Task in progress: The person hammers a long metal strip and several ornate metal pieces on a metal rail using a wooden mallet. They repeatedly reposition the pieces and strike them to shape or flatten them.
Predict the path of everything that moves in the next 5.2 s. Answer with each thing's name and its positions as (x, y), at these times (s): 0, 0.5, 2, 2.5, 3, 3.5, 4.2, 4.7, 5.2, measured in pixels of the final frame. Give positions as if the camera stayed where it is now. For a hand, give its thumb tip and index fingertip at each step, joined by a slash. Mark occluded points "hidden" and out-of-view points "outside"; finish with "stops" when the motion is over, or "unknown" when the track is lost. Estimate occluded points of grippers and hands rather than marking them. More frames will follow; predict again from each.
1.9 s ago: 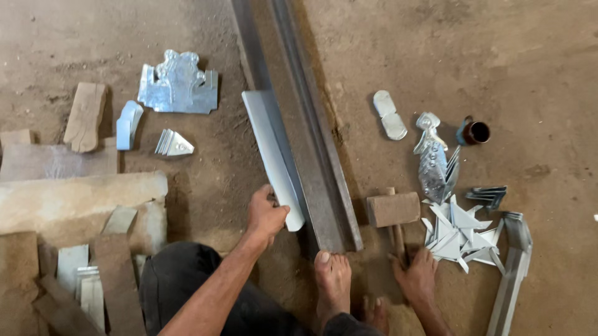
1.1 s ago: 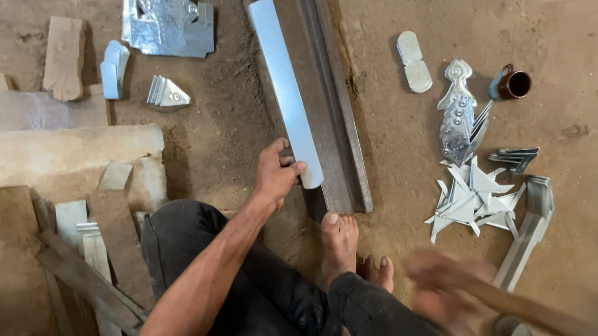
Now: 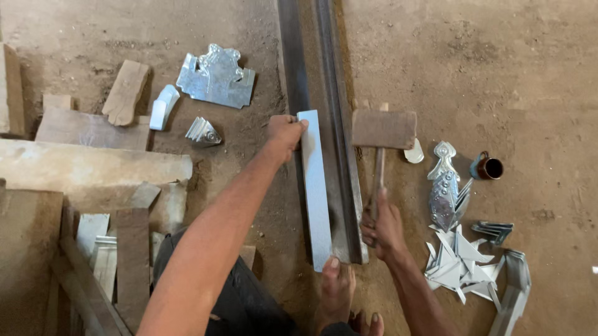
long folded metal strip: (315, 190) (313, 192) (313, 192) (312, 191) (312, 191) (312, 191) (313, 190) (308, 161) (307, 147)
wooden mallet: (384, 136) (480, 126) (452, 221) (420, 190) (380, 157) (375, 128) (345, 108) (460, 168) (447, 206)
left hand: (308, 120)/(305, 125) (305, 121)/(301, 123) (303, 122)/(295, 125) (302, 122)/(296, 126) (302, 122)/(297, 126) (302, 122)/(299, 124) (303, 120)/(299, 125) (314, 202)/(311, 192) (315, 184)/(311, 174)
right hand: (381, 192)/(367, 211) (407, 173)/(384, 184) (383, 297)/(383, 305) (395, 256)/(380, 271) (385, 220)/(371, 235) (376, 191)/(367, 212) (373, 155)/(366, 180) (425, 245)/(403, 259) (397, 249)/(381, 257)

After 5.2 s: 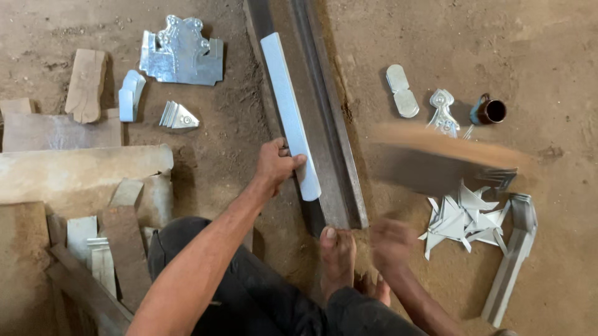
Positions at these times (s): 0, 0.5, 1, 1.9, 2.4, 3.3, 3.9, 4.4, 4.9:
long folded metal strip: (291, 118) (289, 116) (419, 124) (289, 85) (288, 87) (310, 150) (311, 152) (309, 148) (311, 146)
wooden mallet: (447, 163) (391, 174) (392, 174) (395, 173) (344, 168) (279, 33) (281, 60) (372, 103) (498, 131)
left hand: (304, 156)/(300, 146) (303, 155)/(300, 145) (369, 173)/(372, 142) (293, 95)/(289, 87) (293, 94)/(289, 87) (313, 155)/(304, 144) (311, 156)/(306, 143) (310, 157)/(306, 148) (293, 77)/(273, 68)
right hand: (395, 215)/(381, 224) (390, 230)/(388, 248) (374, 167)/(348, 164) (398, 236)/(402, 235) (369, 234)/(378, 232) (336, 120)/(342, 123) (351, 138)/(356, 141) (369, 173)/(373, 185) (391, 202)/(388, 204)

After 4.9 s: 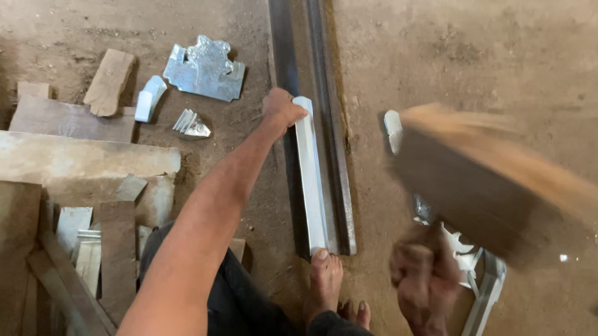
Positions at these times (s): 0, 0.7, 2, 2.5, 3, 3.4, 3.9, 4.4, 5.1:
long folded metal strip: (312, 175) (311, 177) (317, 181) (370, 239) (211, 213) (237, 197) stops
wooden mallet: (495, 185) (445, 264) outside outside (382, 246) (375, 209) (395, 174) (489, 269) (348, 193)
left hand: (306, 111)/(289, 100) (308, 110)/(289, 104) (318, 137)/(317, 132) (411, 267)/(418, 255) (275, 207)/(278, 203) (286, 194)/(304, 179) (288, 191)/(303, 180) (281, 190)/(300, 177) (286, 189)/(308, 174)
right hand: (386, 236)/(381, 238) (375, 250)/(373, 249) (363, 280)/(386, 261) (324, 238)/(324, 221) (379, 295)/(390, 288) (385, 266)/(380, 262) (397, 254)/(386, 247) (385, 255)/(383, 254) (369, 242)/(364, 260)

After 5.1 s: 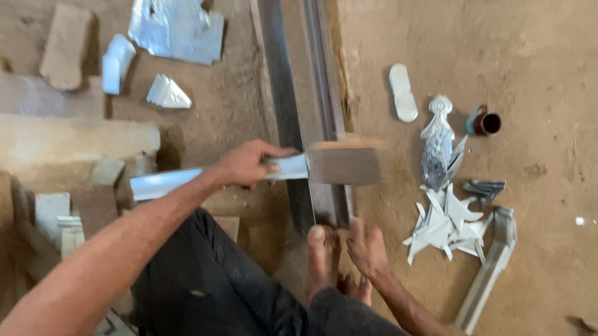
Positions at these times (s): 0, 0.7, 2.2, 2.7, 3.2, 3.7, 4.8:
long folded metal strip: (224, 176) (267, 181) (260, 162) (264, 161) (240, 160) (243, 162) (497, 276)
wooden mallet: (347, 167) (390, 172) (340, 184) (425, 129) (430, 153) (341, 142) (374, 149)
left hand: (276, 168)/(301, 150) (283, 179)/(294, 167) (281, 161)/(291, 145) (280, 161)/(290, 146) (250, 162)/(260, 150) (228, 165)/(234, 154) (303, 213)/(307, 202)
right hand: (370, 219)/(365, 235) (351, 160)/(344, 161) (352, 228)/(360, 232) (403, 215)/(395, 223) (401, 215)/(386, 242) (353, 213)/(354, 226) (505, 247)/(535, 236)

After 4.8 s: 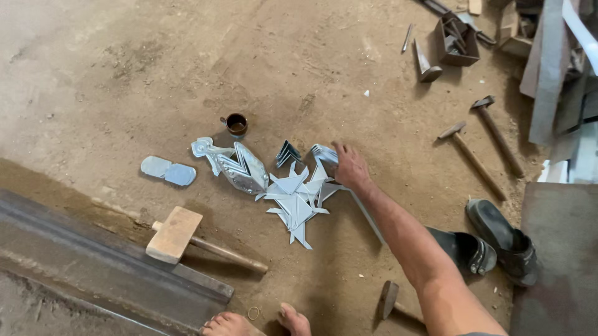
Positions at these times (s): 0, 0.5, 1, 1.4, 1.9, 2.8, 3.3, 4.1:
long folded metal strip: (355, 189) (359, 149) (350, 144) stops
stack of bent metal strips: (353, 192) (358, 149) (353, 154) stops
pile of pointed metal cutouts: (297, 199) (297, 199) (302, 200) (328, 195) (341, 189) (339, 185) stops
long steel rail: (93, 266) (93, 266) (93, 266) (93, 266) (93, 266) (93, 266) (93, 266) (99, 251)
left hand: (198, 323)/(195, 310) outside/(179, 326) outside/(188, 322) outside/(191, 315) outside/(189, 310) unknown
right hand: (335, 171)/(334, 148) (327, 123)/(329, 110) (268, 217)/(268, 184) (321, 207)/(311, 196) (327, 226)/(313, 209) (198, 319)/(197, 291) (228, 248)/(223, 227) (252, 269)/(250, 277)

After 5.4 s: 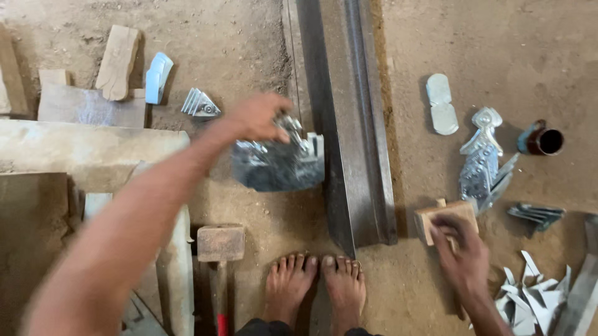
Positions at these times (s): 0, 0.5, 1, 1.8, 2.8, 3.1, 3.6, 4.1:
wooden mallet: (448, 227) (448, 227) (448, 227) (448, 227) (477, 234) (412, 171) (374, 120) outside
stack of ornate metal plates: (278, 159) (286, 170) (278, 174) (269, 174) stops
ornate embossed metal plate: hidden hidden (288, 170) (345, 182) (346, 173) stops
left hand: (289, 142)/(290, 119) (282, 183)/(281, 133) (285, 197)/(268, 158) (336, 162)/(330, 122) (332, 172)/(329, 164) (331, 168)/(327, 160) stops
right hand: (435, 233)/(440, 222) (368, 214)/(371, 203) (360, 218)/(361, 207) (365, 195)/(364, 187) (442, 304)/(451, 298) (411, 254)/(411, 262) (412, 226)/(416, 231) (451, 238)/(441, 242)

